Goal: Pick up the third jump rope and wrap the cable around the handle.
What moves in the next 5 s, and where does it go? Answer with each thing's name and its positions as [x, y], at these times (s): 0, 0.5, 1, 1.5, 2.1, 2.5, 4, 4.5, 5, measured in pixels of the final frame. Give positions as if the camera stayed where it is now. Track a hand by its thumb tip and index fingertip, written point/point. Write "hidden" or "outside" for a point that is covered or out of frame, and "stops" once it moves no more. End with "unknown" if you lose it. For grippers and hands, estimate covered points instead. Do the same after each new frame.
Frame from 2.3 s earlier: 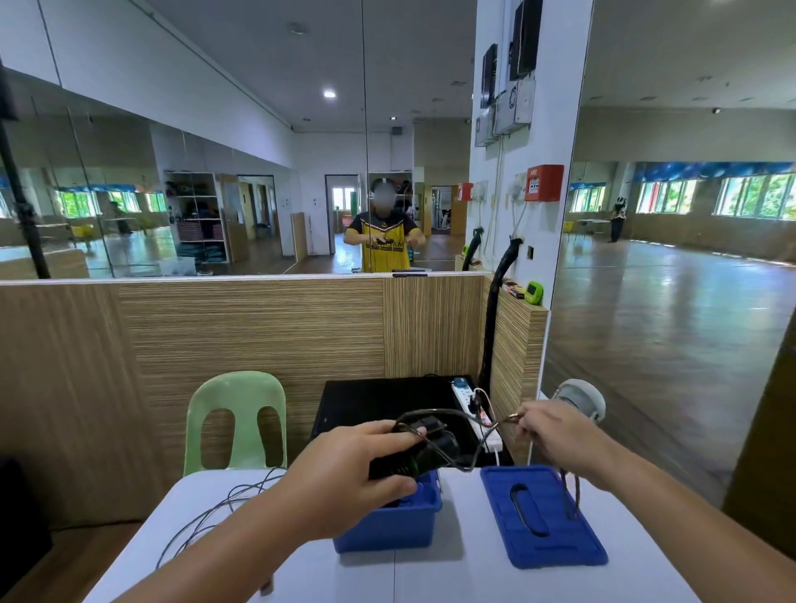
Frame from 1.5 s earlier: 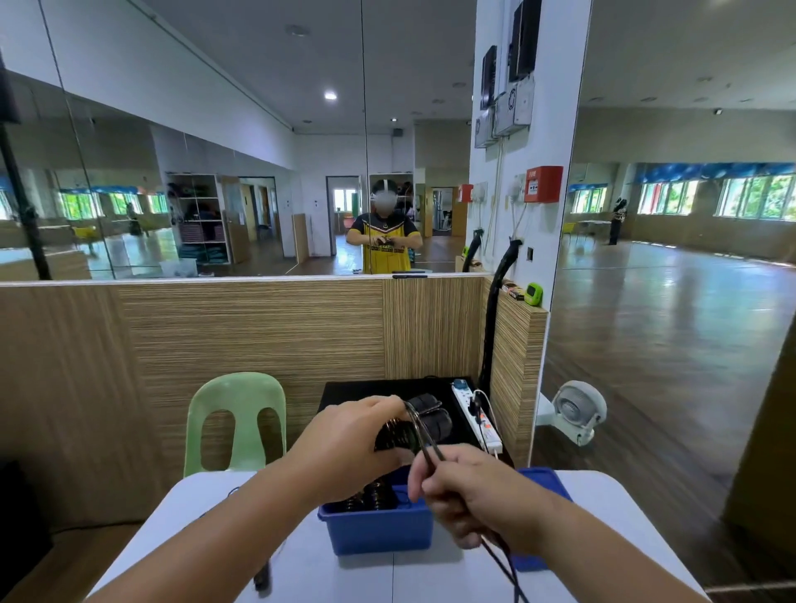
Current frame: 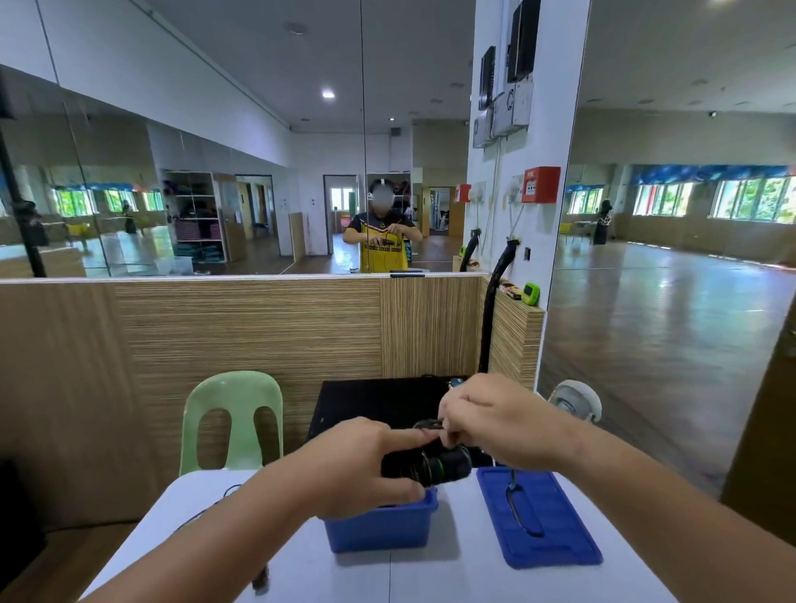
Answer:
black jump rope with green-striped handles: [420, 460] [409, 433] [437, 485] [431, 498] [426, 491] [416, 486] [408, 469] [414, 468] [417, 486]
left hand: [426, 487]/[444, 421] [413, 458]/[428, 395] [435, 520]/[474, 445] [424, 524]/[461, 459] [424, 515]/[443, 467] [419, 511]/[439, 472] [434, 490]/[432, 455] [438, 486]/[439, 456] [444, 509]/[445, 471]
right hand: [447, 409]/[461, 447] [439, 488]/[432, 516] [460, 464]/[454, 480] [427, 446]/[440, 445] [421, 433]/[423, 442] [440, 457]/[442, 460] [422, 446]/[418, 462] [424, 451]/[438, 463] [430, 476]/[440, 482]

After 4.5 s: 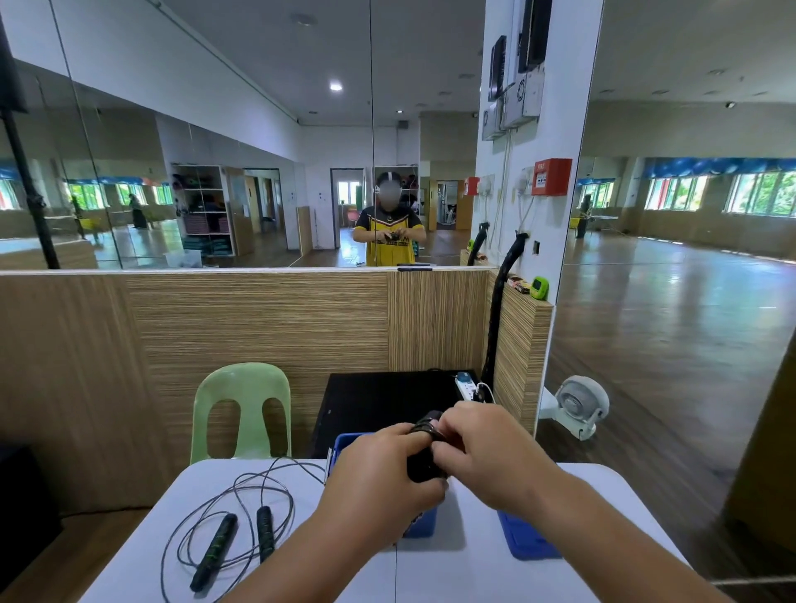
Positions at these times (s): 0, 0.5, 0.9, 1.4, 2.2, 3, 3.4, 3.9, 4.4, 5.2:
black jump rope with green-striped handles: [423, 458] [425, 476] [415, 470] [418, 462] [420, 456] [428, 452] [433, 450] [456, 435] [461, 434] [392, 409]
left hand: [446, 476]/[447, 447] [452, 498]/[453, 461] [445, 496]/[425, 436] [447, 485]/[442, 429] [443, 462]/[435, 417] [444, 447]/[445, 418] [430, 424]/[438, 412] [435, 416]/[444, 413] [432, 423]/[455, 419] [389, 407]/[396, 405]
right hand: [432, 441]/[446, 453] [438, 466]/[448, 472] [431, 457]/[444, 464] [444, 447]/[441, 444] [451, 442]/[447, 463] [451, 449]/[454, 457] [464, 449]/[456, 429] [462, 433]/[458, 409] [465, 426]/[461, 406] [407, 410]/[411, 405]

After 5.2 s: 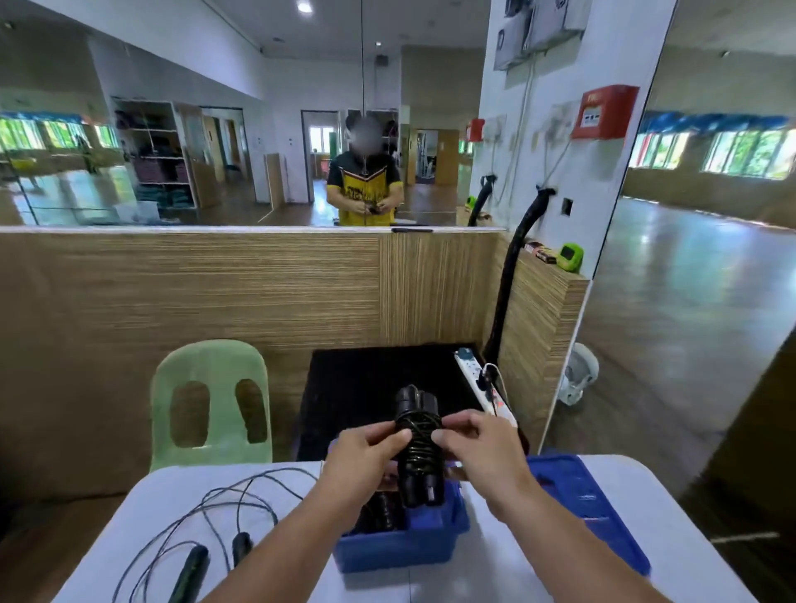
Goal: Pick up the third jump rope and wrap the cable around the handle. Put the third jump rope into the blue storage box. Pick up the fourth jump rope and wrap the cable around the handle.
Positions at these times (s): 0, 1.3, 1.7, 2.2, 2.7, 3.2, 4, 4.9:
black jump rope with green-striped handles: [419, 445] [422, 492] [420, 491] [423, 495] stops
black jump rope with green-striped handles: [214, 563] [214, 563] [214, 563] [214, 563] [214, 563] [214, 563] [231, 584] [234, 585]
left hand: [410, 434]/[418, 429] [420, 484]/[409, 496] [419, 491]/[412, 494] [418, 486]/[408, 492] [404, 458]/[401, 469] [300, 480]/[302, 487] [182, 553]/[167, 576] [191, 568]/[177, 578]
right hand: [433, 435]/[438, 427] [435, 450]/[422, 474] [434, 447]/[412, 467] [436, 441]/[435, 468] [422, 421]/[412, 447] [331, 461]/[331, 504] [207, 547]/[221, 554] [220, 556]/[233, 545]

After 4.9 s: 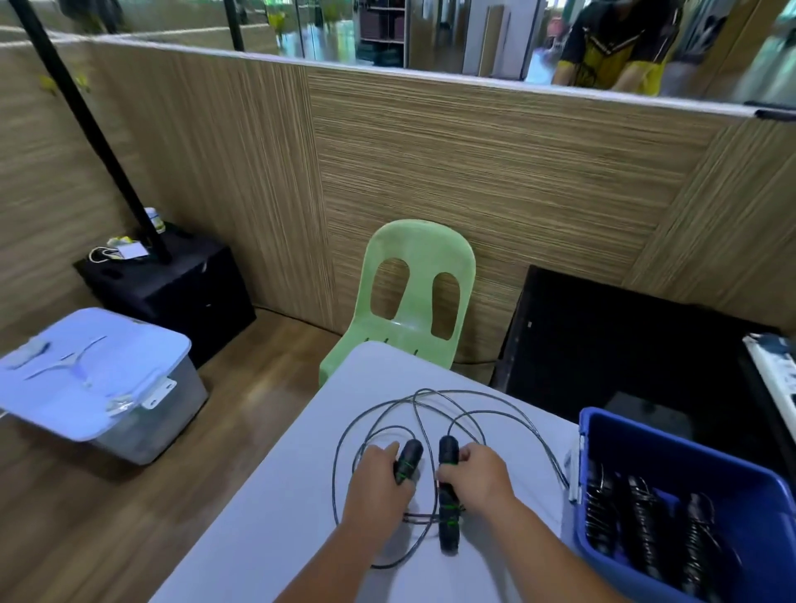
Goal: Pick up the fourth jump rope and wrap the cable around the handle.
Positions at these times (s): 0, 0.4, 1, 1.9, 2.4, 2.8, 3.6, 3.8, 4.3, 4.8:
black jump rope with green-striped handles: [427, 485] [424, 452] [443, 428] [499, 497] [554, 523] outside outside outside outside outside
left hand: [410, 471]/[399, 477] [408, 461]/[405, 433] [418, 445]/[433, 427] outside outside unknown
right hand: [440, 476]/[455, 472] [433, 441]/[441, 428] [453, 441]/[433, 438] outside outside unknown

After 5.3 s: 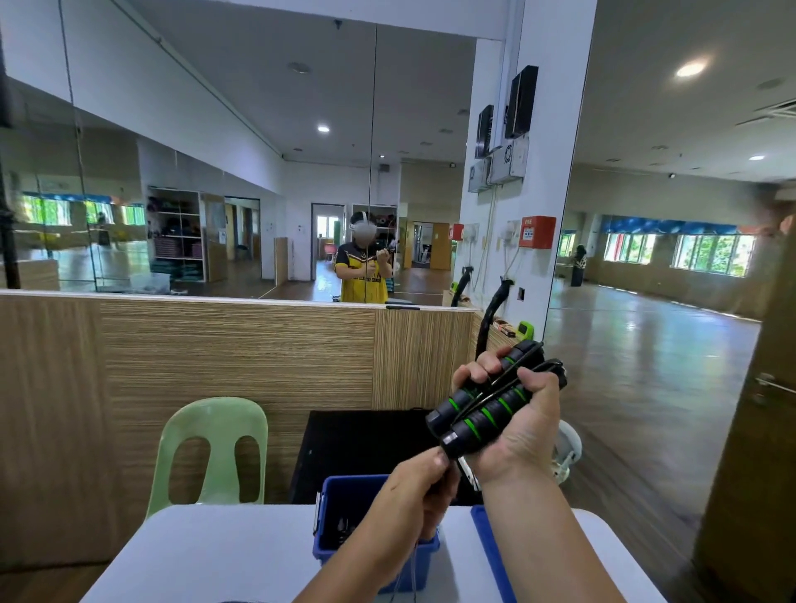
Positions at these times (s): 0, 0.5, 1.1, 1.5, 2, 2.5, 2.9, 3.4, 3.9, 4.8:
black jump rope with green-striped handles: [494, 398] [471, 452] [467, 443] [469, 426] [446, 428] [444, 430] [453, 431] [461, 409] [452, 409] [428, 448]
left hand: [451, 460]/[454, 485] [429, 457]/[405, 468] [417, 420]/[428, 445] [427, 462]/[440, 496] [405, 462]/[393, 482] [416, 414]/[397, 422] [410, 398]/[410, 419] [421, 420]/[435, 448] [423, 461]/[436, 487] [405, 432]/[397, 441]
right hand: [513, 367]/[503, 348] [471, 398]/[468, 395] [462, 409]/[470, 405] [488, 386]/[472, 397] [473, 374]/[453, 385] [451, 377]/[439, 390] [452, 387]/[444, 396] [466, 373]/[457, 377] [472, 368]/[461, 373] [428, 396]/[412, 412]

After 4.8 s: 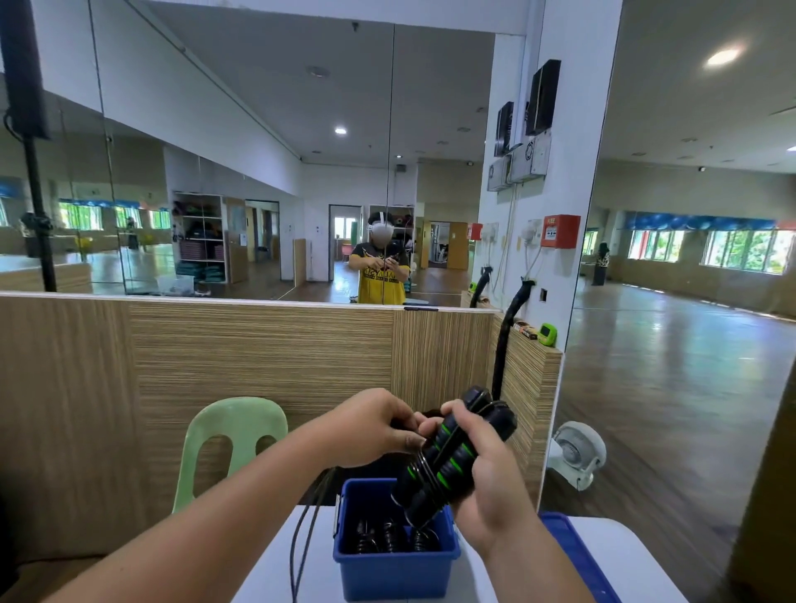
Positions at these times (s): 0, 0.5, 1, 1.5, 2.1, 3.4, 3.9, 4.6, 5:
black jump rope with green-striped handles: [451, 458] [459, 464] [477, 434] [468, 425] [441, 438] [452, 428] [452, 436] [428, 440] [417, 438]
left hand: [427, 439]/[418, 448] [430, 438]/[427, 456] [433, 424]/[447, 445] [445, 459]/[444, 487] [421, 490]/[422, 497] [429, 415]/[388, 423] [440, 420]/[416, 416] [415, 397]/[392, 411] [398, 393]/[383, 417]
right hand: [452, 404]/[435, 420] [448, 429]/[443, 425] [457, 411]/[459, 405] [479, 388]/[458, 402] [481, 388]/[450, 401] [456, 397]/[445, 402] [437, 429]/[441, 400] [409, 448]/[415, 503] [417, 480]/[411, 521]

